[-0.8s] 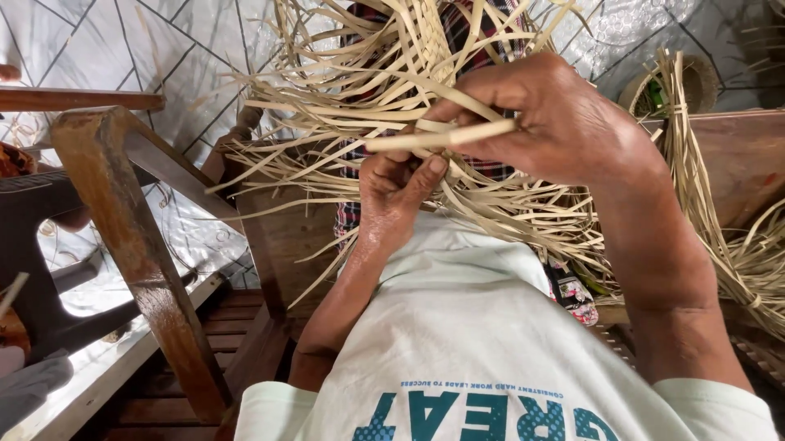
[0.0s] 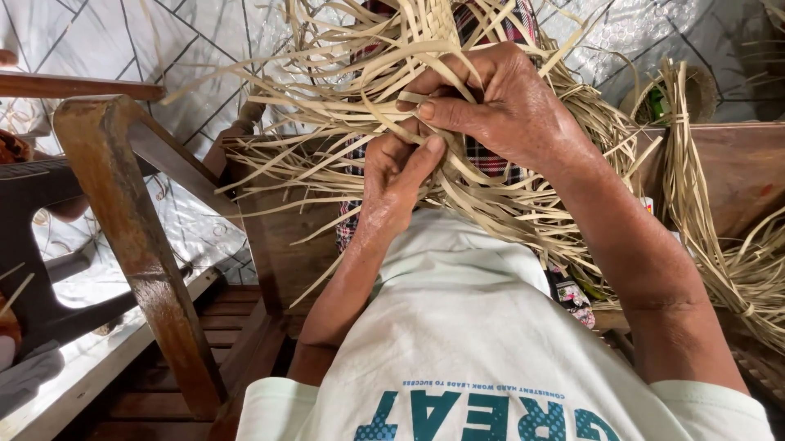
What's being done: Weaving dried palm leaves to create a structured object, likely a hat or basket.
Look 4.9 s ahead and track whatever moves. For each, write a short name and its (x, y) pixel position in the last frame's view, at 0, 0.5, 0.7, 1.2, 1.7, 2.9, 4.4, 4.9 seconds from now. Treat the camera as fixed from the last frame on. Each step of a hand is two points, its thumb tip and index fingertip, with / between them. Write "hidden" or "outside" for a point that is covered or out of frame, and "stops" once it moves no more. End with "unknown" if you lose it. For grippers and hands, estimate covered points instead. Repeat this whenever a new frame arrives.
partly woven palm leaf piece: (435, 92) (436, 104) (438, 109) (446, 106) (447, 106) (433, 108) (436, 110) (430, 113)
left hand: (440, 146)/(444, 144) (424, 141)/(428, 155) (428, 135)/(437, 164) (450, 143)/(455, 169) (452, 148)/(452, 175) (432, 144)/(428, 178) (446, 129)/(437, 94) (383, 170)/(346, 130)
right hand: (427, 117)/(412, 104) (675, 23)/(677, 12) unknown

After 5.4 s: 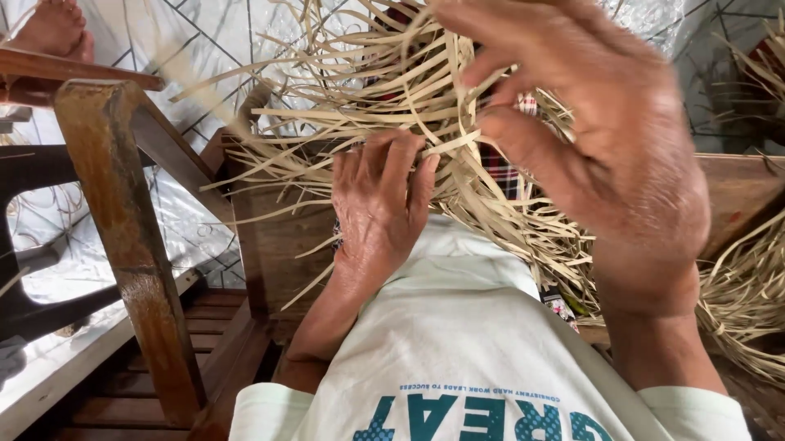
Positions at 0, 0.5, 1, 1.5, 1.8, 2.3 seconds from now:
left hand: (436, 157)/(419, 142) (429, 145)/(435, 158) (407, 146)/(413, 155) (434, 178)/(439, 178) (436, 179)/(442, 162) (446, 176)/(449, 174)
right hand: (471, 118)/(457, 36) (488, 149)/(487, 145) (466, 159)/(469, 160) (476, 151)/(480, 150) (476, 153)/(481, 150) (477, 162)/(480, 158)

